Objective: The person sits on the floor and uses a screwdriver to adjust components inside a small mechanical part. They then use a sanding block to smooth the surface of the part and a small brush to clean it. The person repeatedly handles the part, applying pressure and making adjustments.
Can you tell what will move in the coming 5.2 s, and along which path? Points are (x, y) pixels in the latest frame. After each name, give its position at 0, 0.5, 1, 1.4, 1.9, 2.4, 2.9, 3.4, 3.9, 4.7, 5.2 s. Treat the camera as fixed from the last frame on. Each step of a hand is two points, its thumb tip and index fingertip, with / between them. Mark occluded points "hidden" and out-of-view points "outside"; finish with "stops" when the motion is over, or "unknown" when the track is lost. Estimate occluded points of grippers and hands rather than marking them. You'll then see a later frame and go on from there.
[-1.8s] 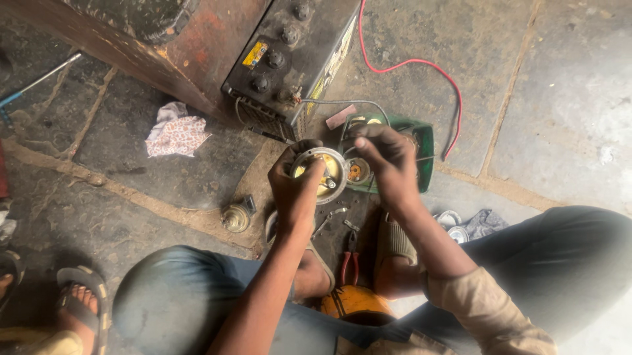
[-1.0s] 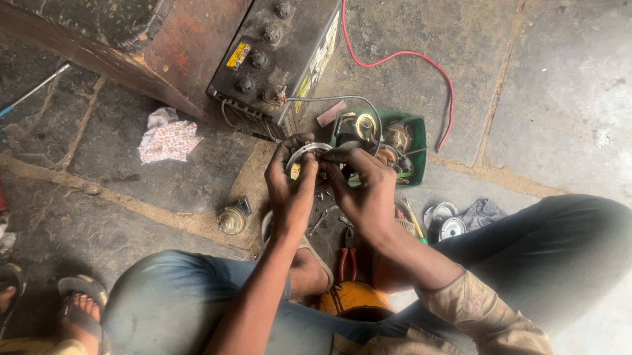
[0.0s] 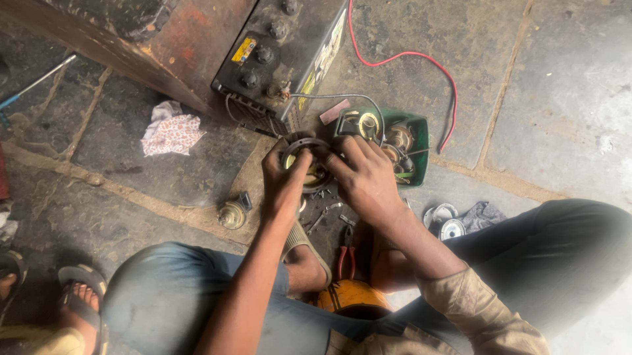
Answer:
round metal horn housing: (307, 165) (309, 169) (318, 166) (320, 165) (327, 161) (328, 162) (330, 162) (327, 166) (319, 174) (319, 175) (325, 178)
small flat metal strip: hidden (337, 142) (343, 162) (348, 177) hidden hidden hidden hidden hidden hidden (341, 193)
left hand: (306, 153)/(293, 143) (312, 155)/(316, 145) (317, 155)/(321, 142) (324, 168)/(324, 141) (339, 174)/(333, 133) (345, 173)/(332, 136) (340, 172)/(331, 136) (331, 167)/(334, 142) (321, 162)/(325, 152) (316, 160)/(319, 150) (318, 165)/(321, 153)
right hand: (341, 174)/(322, 149) (346, 154)/(339, 135) (334, 163)/(334, 152) (333, 163)/(334, 153) (344, 155)/(343, 145) (348, 152)/(348, 143) (345, 157)/(346, 147) (342, 161)/(339, 149) (333, 170)/(328, 156) (341, 177)/(348, 170) (330, 181)/(337, 174)

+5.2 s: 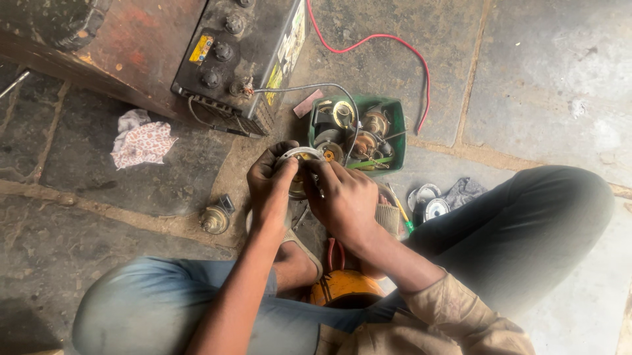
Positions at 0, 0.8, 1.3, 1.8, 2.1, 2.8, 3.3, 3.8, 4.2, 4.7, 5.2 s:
round metal horn housing: (301, 173) (303, 170) (304, 167) (301, 164) (298, 166) (291, 159) (288, 160) (281, 170) (284, 175) (298, 179) (294, 175)
small flat metal strip: (318, 185) (313, 160) (307, 156) hidden hidden hidden hidden hidden hidden hidden hidden
left hand: (293, 159)/(295, 147) (297, 160)/(301, 143) (293, 163)/(302, 144) (289, 159)/(288, 145) (285, 161)/(284, 152) (280, 151)/(276, 140) (281, 152)/(278, 141) (273, 159)/(278, 160) (278, 160)/(283, 158) (289, 165)/(294, 167) (286, 160)/(284, 159)
right hand: (305, 175)/(312, 167) (322, 166)/(322, 163) (312, 163)/(312, 157) (309, 158)/(311, 154) (303, 158)/(307, 158) (295, 148)/(301, 148) (294, 149)/(301, 153) (284, 161)/(296, 159) (286, 163)/(301, 161) (321, 169)/(320, 160) (304, 165)/(303, 157)

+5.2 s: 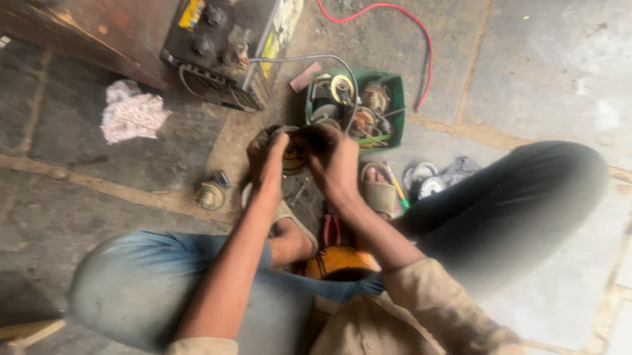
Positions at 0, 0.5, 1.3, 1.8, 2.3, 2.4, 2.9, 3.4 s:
round metal horn housing: (290, 151) (292, 148) (298, 150) (298, 150) (300, 152) (300, 151) (299, 153) (306, 155)
left hand: (283, 136)/(281, 134) (284, 134)/(289, 132) (277, 129)/(290, 126) (277, 127)/(291, 125) (280, 132)/(281, 129) (275, 133)/(285, 132) (290, 136)/(295, 140) (305, 138)/(305, 140)
right hand: (301, 141)/(300, 132) (301, 142)/(299, 133) (307, 145)/(307, 137) (304, 144)/(305, 138) (303, 145)/(304, 140) (303, 146)/(302, 140) (305, 147)/(299, 139) (315, 142)/(318, 120)

